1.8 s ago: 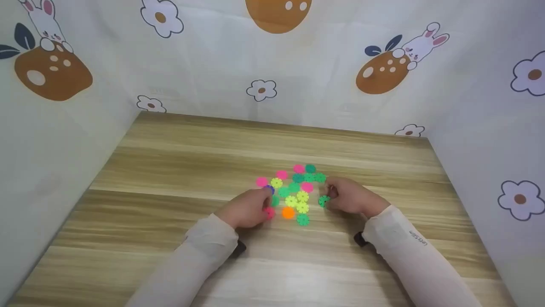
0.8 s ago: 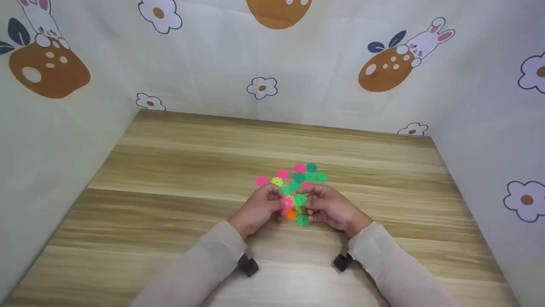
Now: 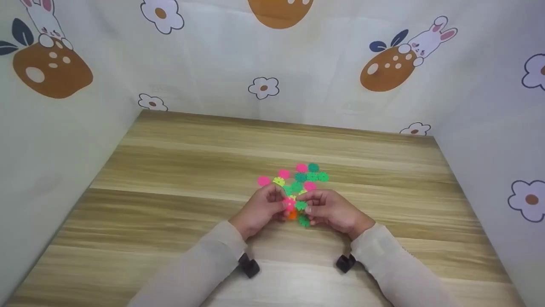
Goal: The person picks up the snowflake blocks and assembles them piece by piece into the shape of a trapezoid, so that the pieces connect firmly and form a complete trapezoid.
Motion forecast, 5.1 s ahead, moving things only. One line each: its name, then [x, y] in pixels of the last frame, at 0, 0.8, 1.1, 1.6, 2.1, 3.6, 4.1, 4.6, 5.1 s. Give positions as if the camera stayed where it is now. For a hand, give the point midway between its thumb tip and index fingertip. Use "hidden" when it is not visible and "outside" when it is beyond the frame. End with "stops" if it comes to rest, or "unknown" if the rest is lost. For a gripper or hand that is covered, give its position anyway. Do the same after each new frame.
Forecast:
green snowflake block: [323, 177] [323, 177] [323, 177] [323, 177] [323, 177] [323, 187] [321, 198] [320, 204] [310, 201]
right hand: [296, 209] [296, 210] [296, 212] [296, 212] [296, 212] [319, 191] [319, 201] [318, 205] [307, 200]

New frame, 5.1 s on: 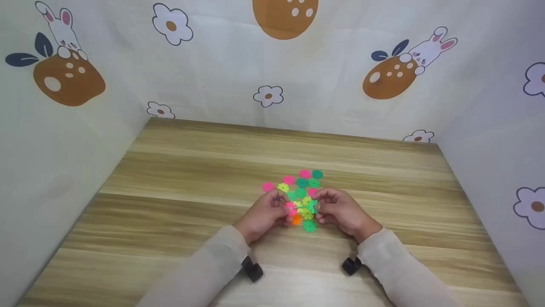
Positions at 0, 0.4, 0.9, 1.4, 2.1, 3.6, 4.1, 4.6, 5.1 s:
green snowflake block: [313, 206] [313, 206] [312, 208] [312, 208] [312, 207] [308, 213] [308, 210] [303, 213] [300, 211]
right hand: [311, 206] [310, 206] [310, 208] [310, 208] [311, 207] [307, 212] [305, 210] [302, 212] [309, 202]

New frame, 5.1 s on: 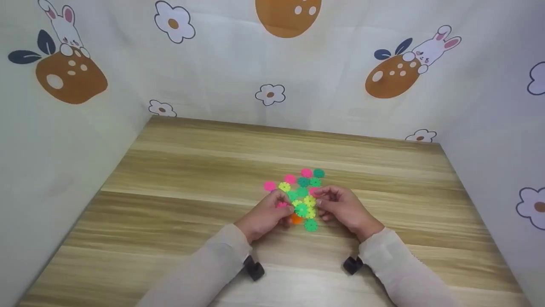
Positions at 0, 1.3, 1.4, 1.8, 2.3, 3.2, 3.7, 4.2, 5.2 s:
pink snowflake block: [313, 191] [322, 206] [322, 206] [316, 205] [312, 206] [312, 207] [310, 207] stops
green snowflake block: [312, 225] [312, 225] [312, 225] [312, 225] [312, 225] [312, 225] [312, 225] [310, 227] [318, 208]
right hand: [311, 201] [318, 210] [318, 210] [311, 206] [309, 208] [306, 209] [306, 210] [311, 229] [316, 209]

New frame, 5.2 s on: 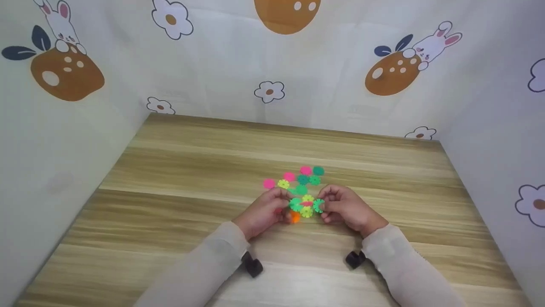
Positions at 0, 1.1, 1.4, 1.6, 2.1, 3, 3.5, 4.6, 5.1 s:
pink snowflake block: [278, 212] hidden hidden hidden hidden [273, 225] stops
green snowflake block: [295, 205] [297, 206] [297, 206] [298, 205] [292, 204] [286, 206] [285, 206] [285, 211] [284, 212]
pink snowflake block: [307, 204] [307, 206] [308, 206] [308, 203] [300, 201] [290, 200] [290, 200] hidden hidden
green snowflake block: [318, 206] [316, 207] [314, 207] [315, 202] [306, 196] [297, 193] stops
dark teal snowflake block: [318, 171] [318, 171] [318, 171] [318, 171] [318, 171] [317, 171] [326, 185] [317, 193] [308, 196]
right hand: [315, 207] [311, 207] [311, 206] [310, 203] [306, 199] [317, 183] [326, 188] [313, 194] [307, 197]

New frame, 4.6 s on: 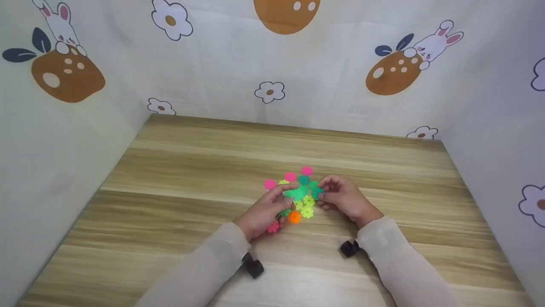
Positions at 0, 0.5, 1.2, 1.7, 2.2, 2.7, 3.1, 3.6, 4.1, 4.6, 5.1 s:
dark teal snowflake block: [318, 194] [309, 196] [307, 198] stops
green snowflake block: [313, 186] hidden hidden hidden [314, 188] [318, 198] [315, 200] stops
right hand: [314, 195] [308, 197] [304, 201] [306, 195] [315, 195] [315, 201] [313, 199] [312, 197] stops

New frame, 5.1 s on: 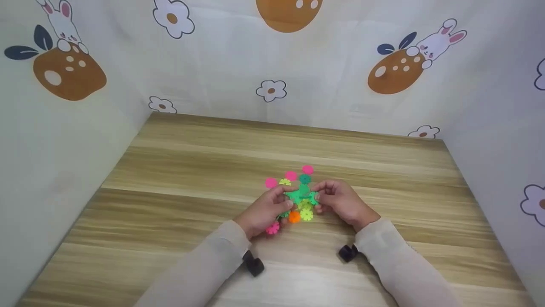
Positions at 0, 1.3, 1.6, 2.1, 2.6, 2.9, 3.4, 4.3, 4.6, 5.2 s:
pink snowflake block: [272, 228] [274, 227] [273, 227] [271, 232] [268, 235] [266, 237] [266, 239] stops
green snowflake block: [284, 214] [285, 213] [284, 213] [282, 214] [276, 216] [274, 218] [275, 219] [275, 222] stops
green snowflake block: [296, 197] [296, 192] [296, 193] [292, 195] [286, 196] [282, 197] [283, 196] hidden hidden hidden
dark teal snowflake block: [306, 197] [305, 193] [305, 194] [301, 194] [293, 193] [291, 194] [290, 194] hidden hidden hidden
green snowflake block: [313, 198] [312, 195] [312, 195] [307, 194] [302, 190] [299, 191] [299, 193] [300, 197] stops
left hand: [292, 198] [292, 194] [293, 195] [289, 196] [281, 199] [280, 199] [290, 191] [291, 195] stops
right hand: [310, 197] [309, 194] [309, 193] [307, 191] [310, 207] [311, 210] [308, 200] stops

